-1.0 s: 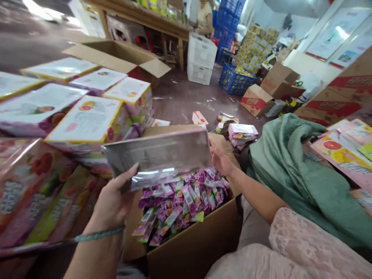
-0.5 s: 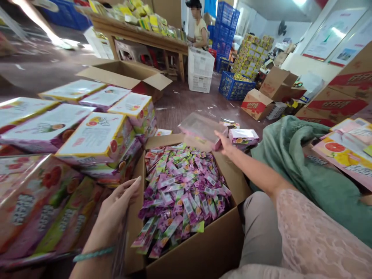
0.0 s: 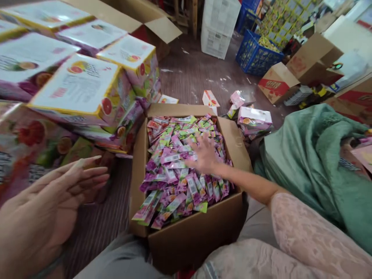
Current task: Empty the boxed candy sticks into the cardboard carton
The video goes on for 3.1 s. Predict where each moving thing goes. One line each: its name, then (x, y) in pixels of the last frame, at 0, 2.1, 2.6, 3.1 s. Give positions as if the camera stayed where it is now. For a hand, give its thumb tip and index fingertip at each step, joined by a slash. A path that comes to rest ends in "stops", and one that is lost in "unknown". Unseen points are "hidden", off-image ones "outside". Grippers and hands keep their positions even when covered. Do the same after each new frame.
right hand: (184, 155)/(188, 139) (177, 185)/(178, 179) stops

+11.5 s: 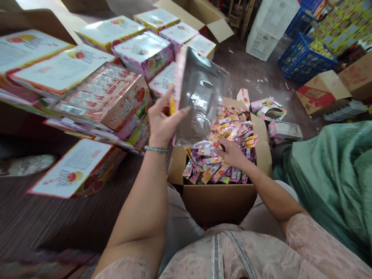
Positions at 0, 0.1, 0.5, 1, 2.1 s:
yellow and pink grapefruit candy box: (198, 97) (194, 94) (181, 86) (188, 90) (178, 103)
right hand: (212, 150)/(214, 147) (223, 142)/(227, 136) (209, 150)/(215, 139) (215, 146)/(223, 137) (227, 188)/(220, 176)

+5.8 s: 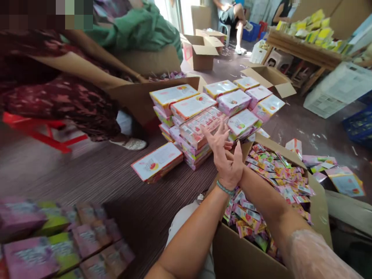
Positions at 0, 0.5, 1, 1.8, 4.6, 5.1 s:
peach-red strawberry candy box: (202, 126) (216, 128) (273, 176) (277, 195) (276, 165) (282, 162)
left hand: (238, 143)/(232, 133) (195, 136)/(186, 127) (280, 181)/(284, 176) unknown

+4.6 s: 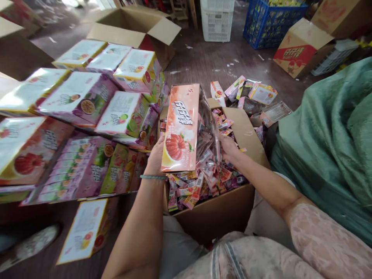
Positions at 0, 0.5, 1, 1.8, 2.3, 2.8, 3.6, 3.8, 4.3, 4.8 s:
peach-red strawberry candy box: (187, 128) (180, 124) (169, 123) (150, 121) (191, 118) (229, 115) (273, 111) stops
right hand: (211, 130)/(215, 137) (204, 132)/(210, 140) (196, 145)/(198, 142) (179, 142)/(180, 136) (199, 135)/(210, 129) unknown

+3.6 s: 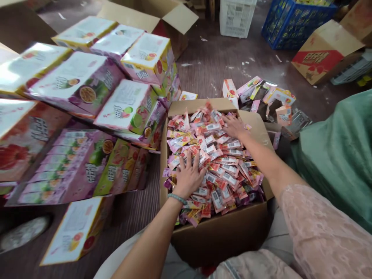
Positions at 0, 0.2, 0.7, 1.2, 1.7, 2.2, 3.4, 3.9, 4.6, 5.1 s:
left hand: (204, 167)/(198, 153) (204, 167)/(197, 154) (204, 168)/(197, 154) (204, 169)/(197, 155) (204, 170)/(197, 156) (204, 171)/(198, 156) (178, 104)/(175, 103) unknown
right hand: (222, 127)/(219, 117) (227, 128)/(220, 120) (201, 110)/(206, 107) (204, 109)/(208, 114) (211, 114)/(208, 117) (174, 132)/(177, 124) (219, 135)/(218, 124) (217, 136)/(217, 123) (218, 134)/(218, 123) (218, 133)/(218, 122)

